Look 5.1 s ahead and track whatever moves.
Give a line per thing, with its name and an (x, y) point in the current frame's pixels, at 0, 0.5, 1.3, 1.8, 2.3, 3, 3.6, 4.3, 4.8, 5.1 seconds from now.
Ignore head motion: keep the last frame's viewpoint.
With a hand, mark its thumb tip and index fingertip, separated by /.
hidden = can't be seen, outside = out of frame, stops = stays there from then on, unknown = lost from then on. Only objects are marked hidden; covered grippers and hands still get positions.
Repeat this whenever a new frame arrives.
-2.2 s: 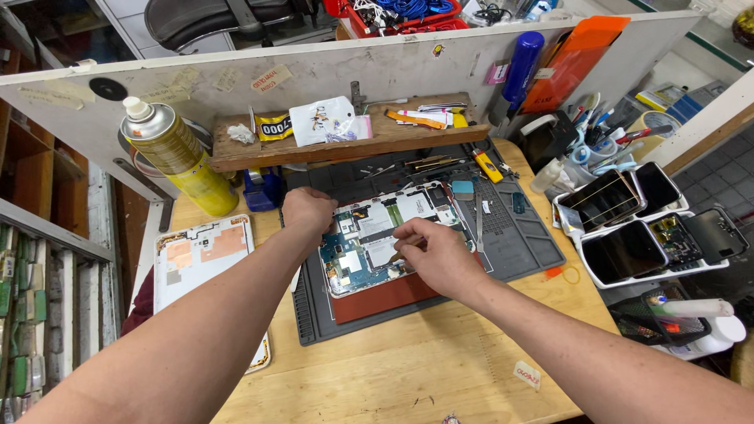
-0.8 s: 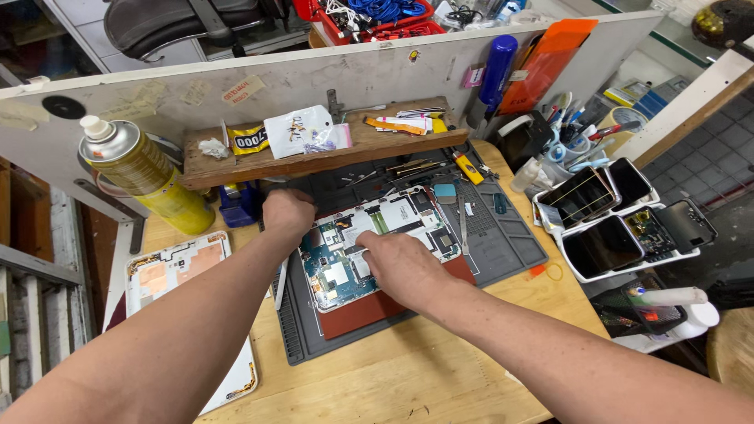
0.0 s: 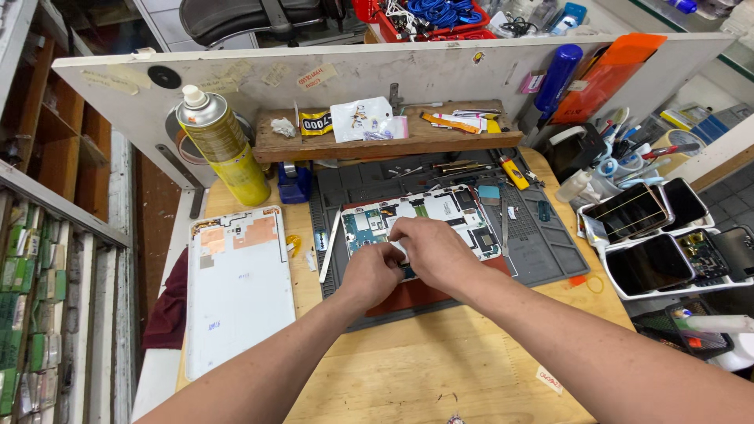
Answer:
small brass screwdriver: (399, 243) (408, 247) (420, 247) (474, 228) (475, 224) (478, 223) (455, 212) (409, 188) (391, 194) (380, 198)
left hand: (393, 268)/(399, 259) (392, 267)/(403, 260) (405, 273)/(402, 266) (398, 264)/(401, 261) (400, 260)/(400, 260) (401, 248)/(401, 249) (409, 260)/(406, 258) (337, 182)/(341, 181) (332, 189)/(337, 179) (382, 208)/(377, 202)
right hand: (402, 240)/(395, 236) (415, 244)/(398, 231) (422, 242)/(413, 227) (473, 217)/(469, 213) (477, 214)/(470, 209) (477, 214)/(473, 210) (452, 204)/(450, 200) (410, 182)/(409, 176) (399, 181)/(381, 168) (386, 182)/(368, 176)

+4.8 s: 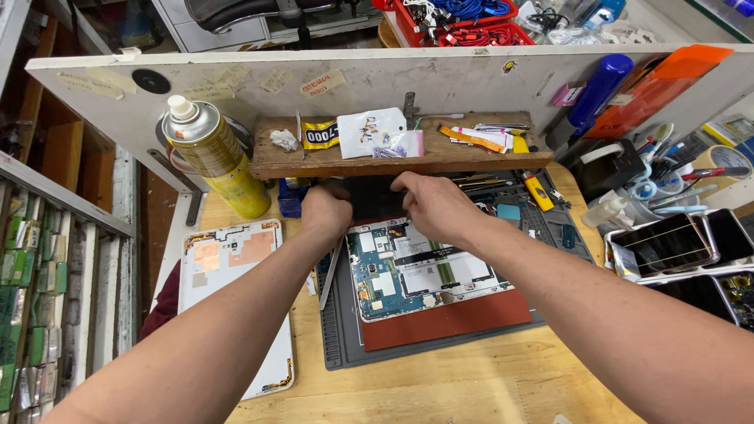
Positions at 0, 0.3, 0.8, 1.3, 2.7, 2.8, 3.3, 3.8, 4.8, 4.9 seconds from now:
small brass screwdriver: (406, 219) (393, 223) (398, 221) (403, 219) (452, 209) (452, 208) (433, 216) (434, 216) stops
left hand: (341, 205)/(347, 194) (394, 231)/(389, 222) (403, 248)/(393, 225) (389, 241)/(394, 221) (392, 226)/(394, 213) (392, 218)/(394, 213) (391, 225)/(398, 214) stops
right hand: (415, 206)/(396, 189) (400, 207)/(380, 198) (402, 199)/(391, 195) (413, 204)/(399, 193) (452, 206)/(449, 197) (450, 204)/(449, 197) (436, 210)/(434, 204) (435, 210)/(434, 204) (442, 210)/(441, 210) (444, 212)/(443, 214)

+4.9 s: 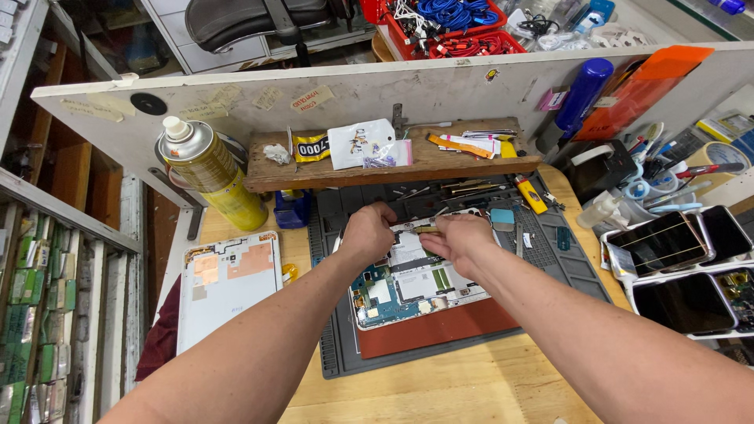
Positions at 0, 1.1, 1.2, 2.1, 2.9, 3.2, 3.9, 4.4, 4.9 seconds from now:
small brass screwdriver: (429, 228) (469, 231) (470, 230) (481, 217) (509, 219) (502, 217) (478, 237) (456, 256) (486, 241)
left hand: (383, 234)/(393, 219) (388, 232)/(398, 201) (380, 222)/(387, 192) (418, 209)/(424, 201) (435, 207)/(432, 199) (365, 198)/(365, 198) (348, 205)/(343, 204) (339, 286)/(348, 285) (343, 266)/(351, 274)
right hand: (437, 219)/(437, 221) (483, 222)/(480, 222) (483, 222)/(480, 221) (495, 212)/(493, 211) (525, 214)/(521, 213) (518, 210)/(513, 209) (498, 229)/(493, 230) (470, 246)/(466, 248) (498, 235)/(491, 241)

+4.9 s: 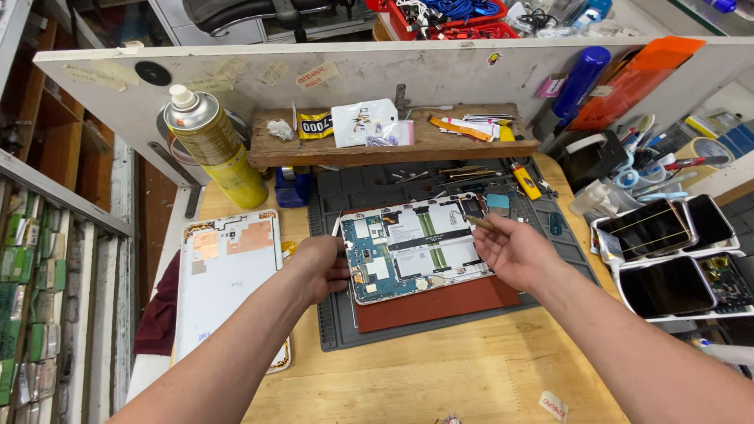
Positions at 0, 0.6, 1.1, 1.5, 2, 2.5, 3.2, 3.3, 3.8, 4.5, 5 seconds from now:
small brass screwdriver: (482, 223) (488, 230) (488, 229) (488, 231) (489, 232) (486, 233) (512, 237) (512, 237) (513, 238) (512, 237) (495, 219)
left hand: (343, 242)/(351, 251) (335, 229)/(352, 243) (335, 224)/(350, 243) (340, 223)/(349, 242) (361, 238)/(356, 246) stops
right hand: (494, 217)/(487, 222) (504, 222)/(495, 229) (503, 221)/(497, 229) (505, 223)/(499, 230) (504, 223)/(498, 229) (502, 224)/(497, 229) (521, 235)/(518, 237) (521, 234)/(518, 237) (524, 233)/(519, 237) (525, 232)/(522, 239) (506, 216)/(507, 219)

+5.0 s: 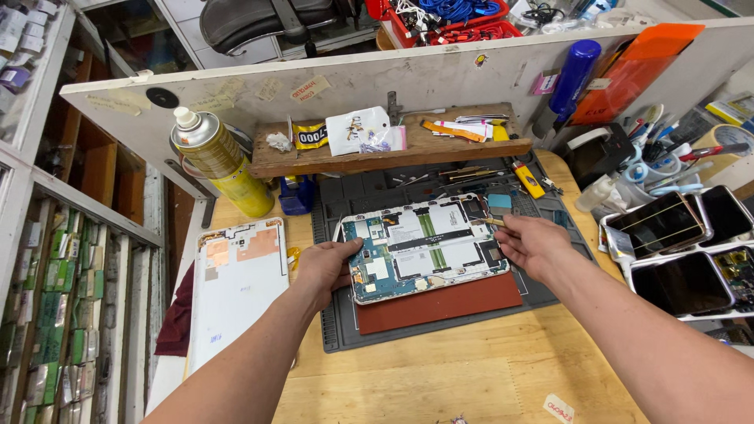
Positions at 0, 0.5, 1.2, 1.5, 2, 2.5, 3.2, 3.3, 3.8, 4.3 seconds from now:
small brass screwdriver: (495, 221) (460, 203) (382, 209) (344, 222) (519, 233) (522, 241) (529, 261) stops
left hand: (359, 242)/(357, 252) (360, 242)/(356, 253) (359, 243)/(354, 254) (358, 243)/(353, 252) (359, 242)/(354, 252) (363, 249)/(362, 254) (384, 282)/(382, 276) (384, 283)/(382, 278) (406, 290)/(389, 284) (404, 288)/(390, 283)
right hand: (509, 219)/(511, 221) (489, 200)/(494, 202) (432, 198)/(437, 201) (410, 211)/(416, 213) (549, 240)/(555, 236) (510, 252)/(514, 246) (483, 279)/(481, 272) (484, 281)/(483, 274) (502, 272)/(501, 263) (512, 260)/(513, 252)

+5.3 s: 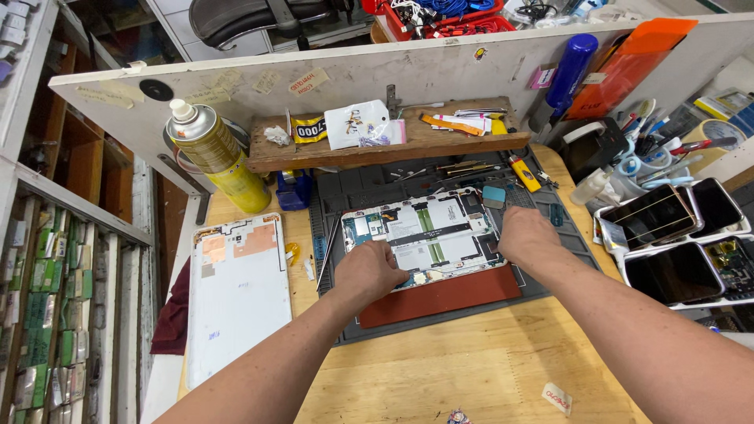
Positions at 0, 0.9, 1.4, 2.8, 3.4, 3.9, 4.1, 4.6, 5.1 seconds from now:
silver metal tweezers: hidden (510, 222) (516, 208) (515, 224) (506, 213) (422, 233) stops
left hand: (406, 280)/(390, 275) (406, 280)/(389, 275) (406, 280)/(389, 279) (364, 266)/(352, 265) (369, 271)/(354, 271) (381, 253)/(372, 261) (384, 253)/(374, 260) (381, 257)/(374, 261) (388, 262)/(380, 253)
right hand: (510, 241)/(513, 227) (508, 235)/(514, 237) (505, 221)/(495, 218) (515, 212)/(501, 228) (501, 205)/(491, 219) (423, 225)/(420, 230) stops

